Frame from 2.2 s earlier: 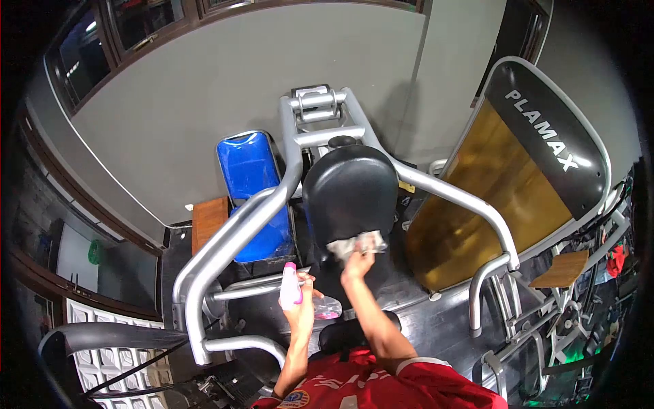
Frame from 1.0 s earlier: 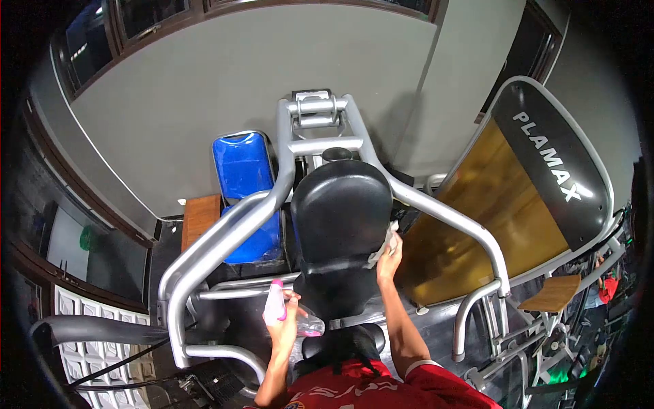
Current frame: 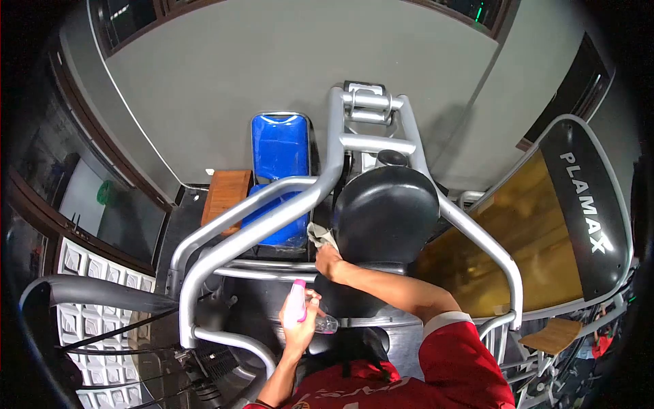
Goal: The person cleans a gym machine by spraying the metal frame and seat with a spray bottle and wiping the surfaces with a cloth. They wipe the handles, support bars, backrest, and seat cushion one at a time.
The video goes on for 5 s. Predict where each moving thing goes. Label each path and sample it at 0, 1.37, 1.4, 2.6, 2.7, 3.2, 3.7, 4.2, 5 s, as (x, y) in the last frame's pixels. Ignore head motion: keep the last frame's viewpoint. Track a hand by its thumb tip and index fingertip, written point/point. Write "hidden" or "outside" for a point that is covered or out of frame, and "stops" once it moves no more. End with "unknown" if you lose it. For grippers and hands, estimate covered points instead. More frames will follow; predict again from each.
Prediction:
clear spray bottle with pink nozzle: (307, 312) (257, 276) (255, 273) (230, 254) (232, 255) (242, 257) (248, 259) (251, 260) (260, 261)
off-white cleaning cloth: (321, 236) (327, 250) (325, 242) (250, 224) (288, 196) (256, 217) (301, 191) (282, 244) (303, 234)
left hand: (315, 299)/(311, 292) (266, 261)/(262, 253) (264, 257)/(260, 249) (235, 249)/(233, 244) (237, 248)/(236, 245) (246, 254)/(248, 249) (252, 257)/(251, 243) (254, 257)/(254, 250) (262, 261)/(262, 252)
right hand: (325, 265)/(325, 262) (341, 241)/(340, 226) (333, 235)/(338, 216) (252, 226)/(245, 220) (288, 198)/(284, 194) (247, 240)/(235, 225) (304, 215)/(297, 193) (295, 255)/(292, 235) (320, 227)/(325, 222)

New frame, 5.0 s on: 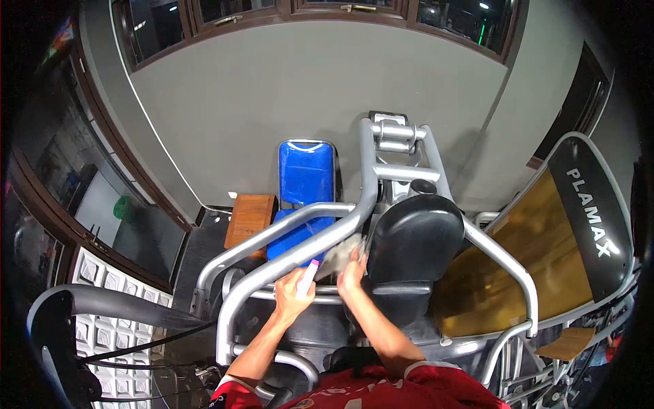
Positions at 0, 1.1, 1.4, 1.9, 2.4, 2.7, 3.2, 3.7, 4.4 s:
clear spray bottle with pink nozzle: (306, 281) (309, 281) (307, 282) (311, 285) (314, 285) (314, 286) (336, 315) (354, 379) outside
off-white cleaning cloth: (340, 257) (343, 216) (351, 212) (361, 164) (325, 253) (366, 295) (422, 361) (412, 374) outside
left hand: (307, 281)/(308, 273) (312, 282)/(313, 272) (313, 282)/(312, 270) (315, 287)/(317, 273) (315, 284)/(316, 275) (325, 284)/(324, 279) (351, 315)/(343, 293) (370, 384)/(362, 362) outside
right hand: (357, 249)/(360, 245) (349, 227)/(349, 202) (359, 187)/(359, 185) (357, 177)/(359, 165) (336, 258)/(332, 247) (381, 286)/(373, 276) (438, 358)/(426, 351) (430, 369)/(416, 360) outside

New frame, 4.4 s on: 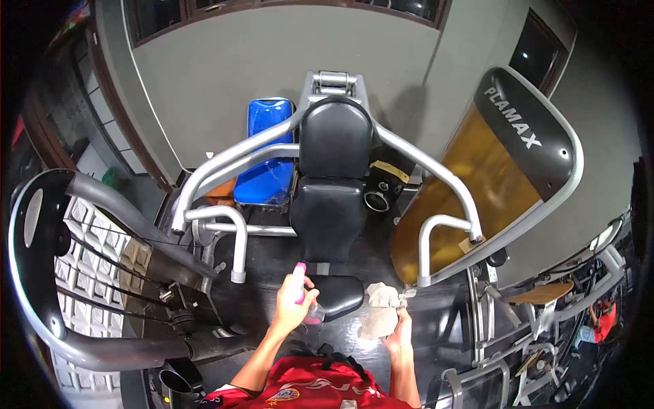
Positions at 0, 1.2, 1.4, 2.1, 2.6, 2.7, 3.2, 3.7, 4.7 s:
clear spray bottle with pink nozzle: (304, 293) (300, 268) (301, 269) (305, 299) (301, 304) (298, 308) (283, 318) (290, 272) (288, 261)
off-white cleaning cloth: (380, 311) (355, 265) (368, 265) (382, 267) (372, 288) (367, 296) (350, 309) (356, 244) (303, 191)
left hand: (316, 291)/(308, 284) (312, 260)/(306, 261) (313, 262)/(308, 263) (318, 292)/(312, 295) (311, 298)/(306, 300) (311, 303)/(303, 307) (293, 311)/(290, 311) (300, 266)/(298, 266) (297, 258)/(294, 258)
right hand: (397, 308)/(386, 296) (372, 264)/(362, 256) (382, 265)/(376, 257) (393, 267)/(390, 260) (384, 291)/(384, 279) (380, 298)/(380, 285) (364, 312)/(362, 298) (360, 243)/(368, 236) (289, 195)/(287, 190)

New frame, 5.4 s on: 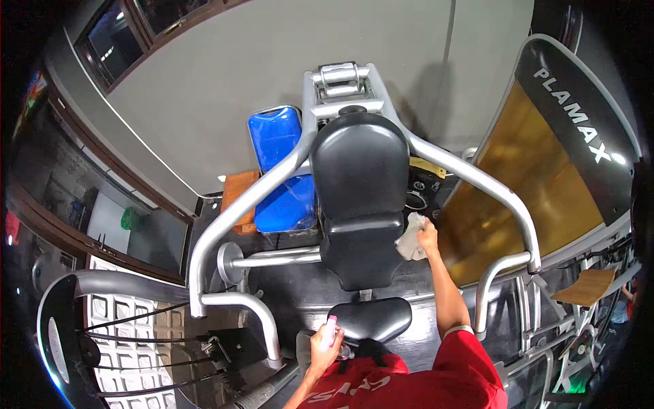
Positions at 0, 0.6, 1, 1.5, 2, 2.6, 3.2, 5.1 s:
clear spray bottle with pink nozzle: (332, 336) (327, 338) (326, 339) (326, 338) (322, 342) (316, 347) (309, 346) (295, 352)
off-white cleaning cloth: (412, 237) (408, 237) (409, 222) (407, 250) (373, 267) (361, 238) (339, 232) (336, 272)
left hand: (342, 332)/(339, 330) (338, 333)/(335, 333) (336, 333)/(333, 332) (335, 333)/(332, 332) (330, 336)/(327, 335) (328, 341)/(325, 339) (319, 340)/(316, 339) (305, 342)/(300, 341)
right hand: (421, 228)/(420, 217) (411, 245)/(411, 230) (410, 222)/(413, 211) (411, 255)/(416, 240) (382, 278)/(376, 264) (361, 254)/(351, 242) (341, 248)/(329, 239) (338, 285)/(339, 282)

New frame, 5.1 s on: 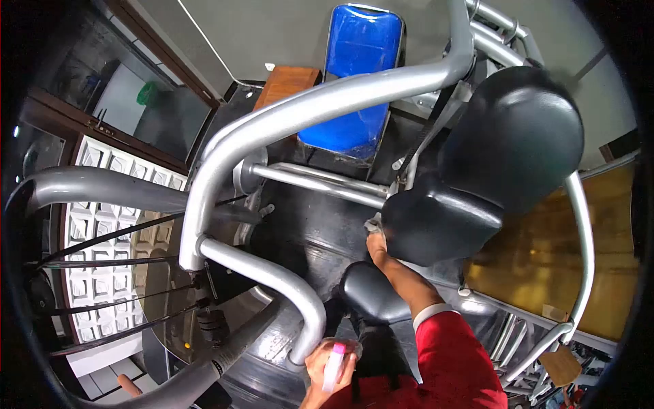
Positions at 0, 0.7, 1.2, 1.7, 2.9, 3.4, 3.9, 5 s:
clear spray bottle with pink nozzle: (335, 363) (342, 362) (372, 361) (376, 373) (396, 367) (395, 360) (401, 359) (346, 349)
off-white cleaning cloth: (374, 224) (361, 273) (489, 264) (456, 261) (505, 224) (503, 227) (499, 222) (491, 251)
left hand: (353, 352)/(348, 351) (359, 351)/(358, 351) (392, 357)/(388, 353) (395, 367)/(391, 364) (413, 361)/(407, 359) (410, 353)/(406, 350) (416, 353)/(412, 349) (360, 345)/(357, 342)
right hand: (371, 240)/(372, 235) (365, 260)/(362, 256) (497, 268)/(501, 254) (452, 265)/(463, 257) (497, 231)/(510, 218) (498, 235)/(503, 218) (498, 234)/(501, 219) (477, 257)/(491, 248)

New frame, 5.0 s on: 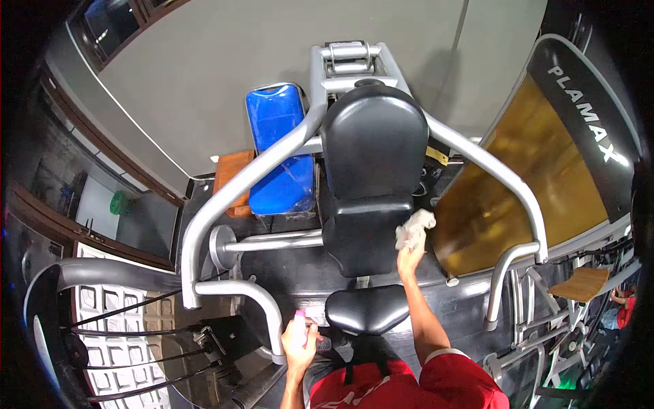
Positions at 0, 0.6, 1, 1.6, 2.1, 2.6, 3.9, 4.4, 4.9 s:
clear spray bottle with pink nozzle: (305, 331) (303, 331) (303, 333) (303, 335) (307, 340) (313, 340) (324, 356) (325, 358) (331, 355)
off-white cleaning cloth: (414, 229) (378, 248) (375, 226) (359, 261) (325, 247) (302, 223) (351, 248) (345, 277) (371, 237)
left hand: (314, 326)/(311, 324) (313, 324)/(309, 323) (314, 326)/(310, 325) (315, 329)/(311, 327) (321, 333)/(317, 331) (325, 335)/(321, 333) (337, 353)/(333, 350) (337, 356)/(333, 353) (343, 354)/(339, 351)
right hand: (404, 239)/(412, 227) (374, 261)/(369, 249) (371, 243)/(372, 226) (363, 258)/(368, 247) (323, 260)/(316, 256) (322, 232)/(308, 226) (351, 258)/(350, 244) (350, 287)/(345, 280) (362, 252)/(361, 241)

